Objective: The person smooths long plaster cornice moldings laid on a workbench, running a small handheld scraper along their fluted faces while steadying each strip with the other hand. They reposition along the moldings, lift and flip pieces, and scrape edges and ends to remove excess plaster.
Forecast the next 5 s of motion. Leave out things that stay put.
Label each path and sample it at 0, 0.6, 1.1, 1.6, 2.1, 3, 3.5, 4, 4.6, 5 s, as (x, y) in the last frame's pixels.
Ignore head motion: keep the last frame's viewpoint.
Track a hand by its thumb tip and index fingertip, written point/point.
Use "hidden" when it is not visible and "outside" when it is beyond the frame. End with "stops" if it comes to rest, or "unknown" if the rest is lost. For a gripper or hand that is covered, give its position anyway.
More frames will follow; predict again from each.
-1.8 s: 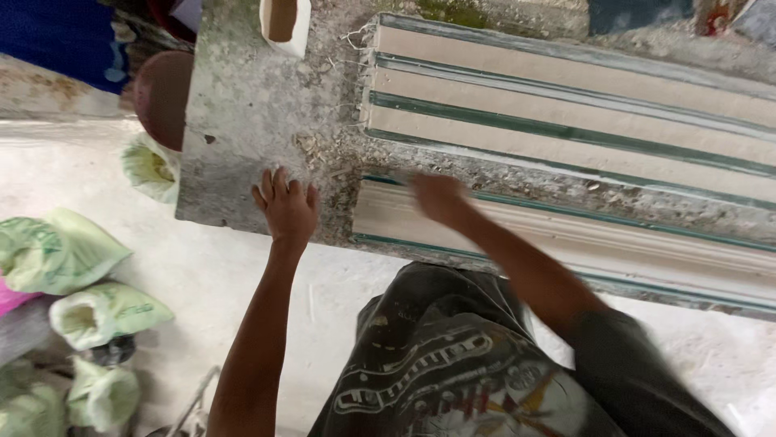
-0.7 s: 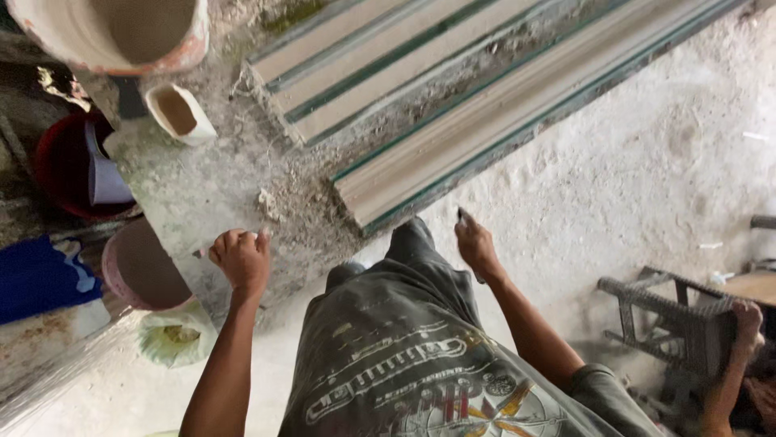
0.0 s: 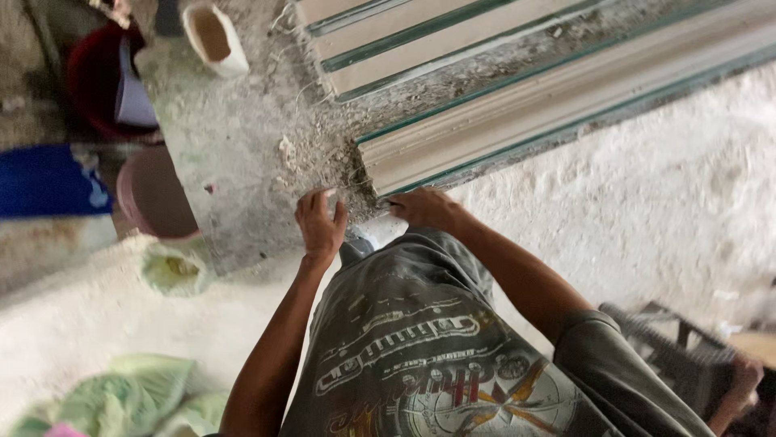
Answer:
small handheld scraper: (393, 204) (529, 146) (458, 162) (510, 129) (685, 64) outside outside outside outside outside
left hand: (341, 202)/(333, 191) (409, 188)/(397, 179) (417, 198)/(402, 193) (492, 177)/(474, 173) (611, 132)/(592, 122) (775, 59)/(749, 46) outside outside outside outside
right hand: (395, 210)/(394, 205) (539, 156)/(525, 142) (470, 173)/(453, 165) (518, 132)/(509, 126) (696, 68)/(678, 63) outside outside outside outside outside

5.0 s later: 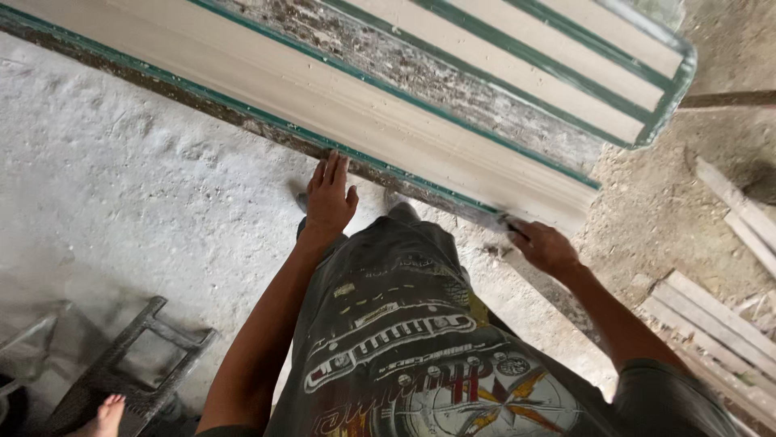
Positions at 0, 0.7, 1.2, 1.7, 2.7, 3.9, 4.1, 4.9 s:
small handheld scraper: (510, 225) (281, 102) outside outside outside outside outside outside
left hand: (351, 188)/(343, 159) (265, 126)/(241, 91) (94, 62)/(45, 19) outside outside outside outside outside
right hand: (510, 237)/(509, 223) (279, 110)/(286, 104) outside/(50, 3) outside outside outside outside outside

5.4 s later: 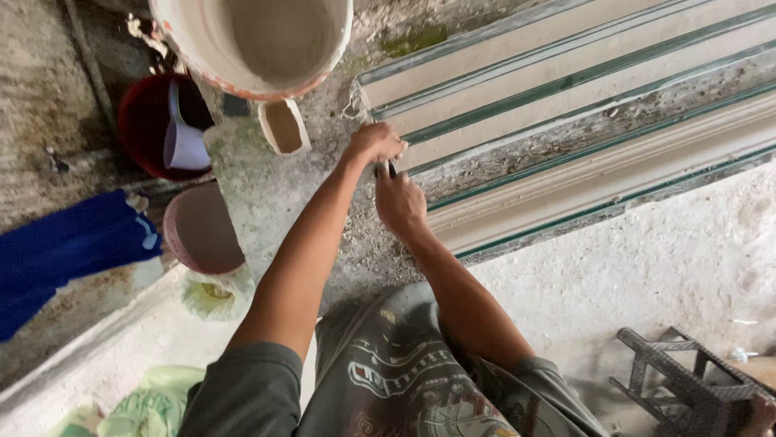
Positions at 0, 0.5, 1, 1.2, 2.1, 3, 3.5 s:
small handheld scraper: (387, 169) (451, 154) outside outside (548, 51) (405, 165) (392, 164)
left hand: (404, 149)/(396, 155) (396, 135)/(384, 125) (493, 132)/(439, 93) (484, 135)/(430, 100) (435, 133)/(419, 102) (373, 177)/(374, 162) (395, 192)/(396, 190)
right hand: (384, 186)/(388, 173) (448, 165)/(448, 143) outside outside (537, 70)/(535, 57) (406, 180)/(405, 162) (398, 182)/(395, 165)

